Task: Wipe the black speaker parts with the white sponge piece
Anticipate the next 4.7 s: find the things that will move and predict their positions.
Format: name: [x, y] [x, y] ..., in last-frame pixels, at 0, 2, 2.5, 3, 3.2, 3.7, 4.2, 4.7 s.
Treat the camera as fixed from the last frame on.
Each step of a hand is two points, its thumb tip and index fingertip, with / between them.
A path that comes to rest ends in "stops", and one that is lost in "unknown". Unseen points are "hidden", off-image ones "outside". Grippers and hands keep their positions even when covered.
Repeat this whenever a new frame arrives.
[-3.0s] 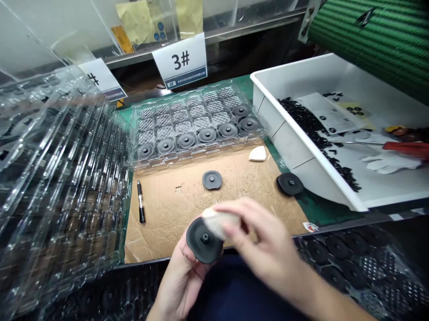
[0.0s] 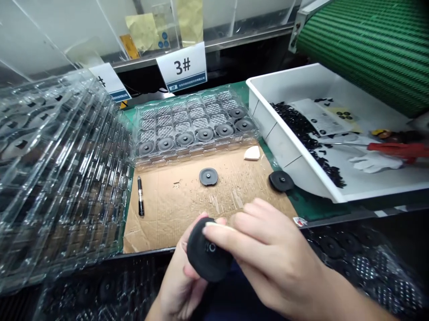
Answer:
black speaker part: [210, 250] [186, 232] [192, 223] [197, 238] [193, 240] [196, 238] [190, 236] [184, 235]
white sponge wedge: [211, 227] [217, 209] [168, 227] [212, 235] [197, 204] [234, 208] [187, 220] [222, 213]
left hand: [200, 258]/[205, 217] [166, 246]/[182, 209] [179, 241]/[185, 210] [181, 249]/[190, 214] [182, 243]/[191, 212] [175, 245]/[192, 214] unknown
right hand: [229, 243]/[208, 240] [220, 209]/[210, 205] [193, 239]/[175, 228] [220, 233]/[202, 234] [214, 204]/[196, 207] [232, 213]/[221, 204] [202, 225]/[184, 226] [218, 218]/[206, 205]

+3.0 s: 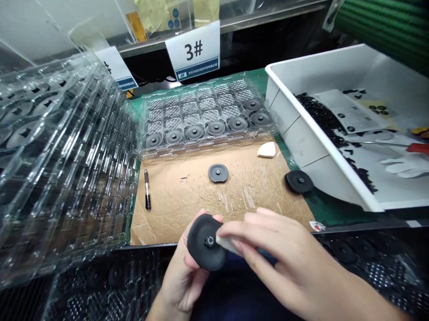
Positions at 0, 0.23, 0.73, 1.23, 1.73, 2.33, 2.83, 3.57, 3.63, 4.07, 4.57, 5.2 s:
black speaker part: [208, 243] [204, 245] [209, 243] [200, 240] [193, 237] [200, 246] [193, 249] [193, 246] [198, 251] [196, 238] [196, 238] [205, 229]
white sponge wedge: [228, 243] [211, 206] [250, 212] [199, 224] [238, 217] [206, 261] [221, 214] [209, 241] [198, 225] [240, 247] [205, 264] [198, 240]
right hand: [237, 241]/[216, 241] [231, 208]/[210, 209] [248, 217]/[235, 206] [217, 231]/[196, 230] [234, 223]/[220, 208] [218, 259]/[196, 259] [227, 213]/[213, 208] [220, 242]/[198, 239] [222, 243]/[202, 234] [242, 238]/[230, 229] [209, 256]/[189, 252] [214, 243]/[191, 247]

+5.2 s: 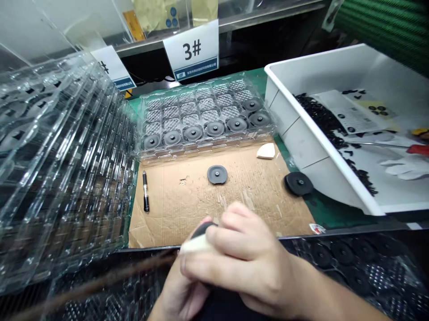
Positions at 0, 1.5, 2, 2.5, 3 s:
black speaker part: [204, 233] [205, 249] [199, 230] [195, 239] hidden
white sponge wedge: [196, 247] [178, 232] [208, 216] [204, 259] [185, 240]
left hand: [201, 250]/[209, 218] [184, 253]/[195, 212] [183, 240]/[188, 210] [190, 248]/[190, 215] unknown
right hand: [212, 251]/[189, 254] [205, 225]/[185, 229] [217, 214]/[203, 203] [211, 253]/[191, 249] [200, 237]/[182, 242]

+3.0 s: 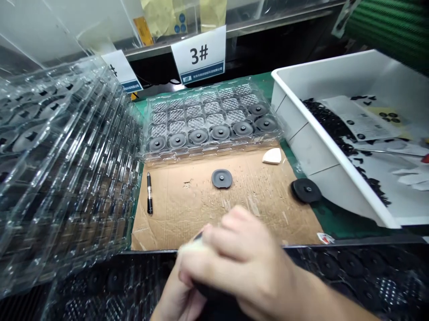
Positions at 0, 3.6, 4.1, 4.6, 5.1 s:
white sponge wedge: [192, 249] [200, 214] [200, 214] [200, 214] [196, 211]
black speaker part: hidden hidden hidden [241, 253] [165, 248]
right hand: [208, 246]/[189, 250] outside outside [234, 273]/[232, 223] [188, 228]/[182, 218]

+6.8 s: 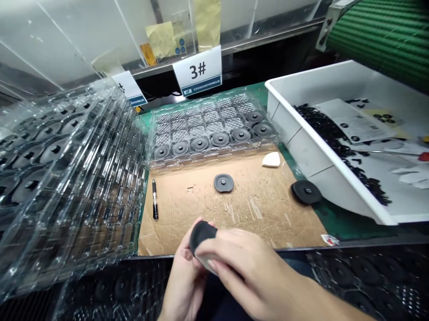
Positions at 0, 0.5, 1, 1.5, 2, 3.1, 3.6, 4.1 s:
white sponge wedge: [206, 262] [201, 243] [196, 227] [224, 236] [180, 262] [253, 236] [209, 264] [223, 216]
black speaker part: [203, 240] [219, 255] [207, 257] [184, 242] [184, 240] [222, 258] [218, 244] [208, 253]
left hand: [208, 245]/[205, 223] [220, 266]/[215, 228] [197, 272]/[210, 237] [164, 250]/[183, 221] [176, 250]/[182, 223] [198, 262]/[219, 228] [203, 246]/[223, 249] [190, 264]/[203, 226]
right hand: [206, 252]/[191, 253] [232, 247]/[214, 246] [208, 230]/[192, 231] [223, 239]/[216, 228] [183, 257]/[169, 257] [257, 233]/[244, 225] [231, 260]/[213, 259] [226, 222]/[210, 223]

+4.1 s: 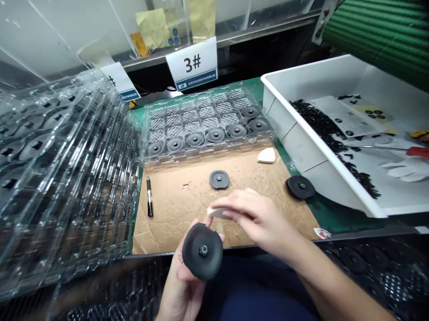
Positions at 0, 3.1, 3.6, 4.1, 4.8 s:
white sponge wedge: [219, 213] [212, 208] [210, 226] [172, 269] [230, 242]
black speaker part: [203, 251] [197, 241] [193, 240] [184, 254] [190, 249]
left hand: [184, 264]/[199, 224] [178, 248]/[189, 215] [177, 254]/[183, 221] [177, 260]/[181, 226] [167, 253]/[184, 223]
right hand: [222, 220]/[206, 221] [219, 217]/[202, 216] [212, 227]/[197, 213] [190, 270]/[172, 269] [233, 235]/[223, 227]

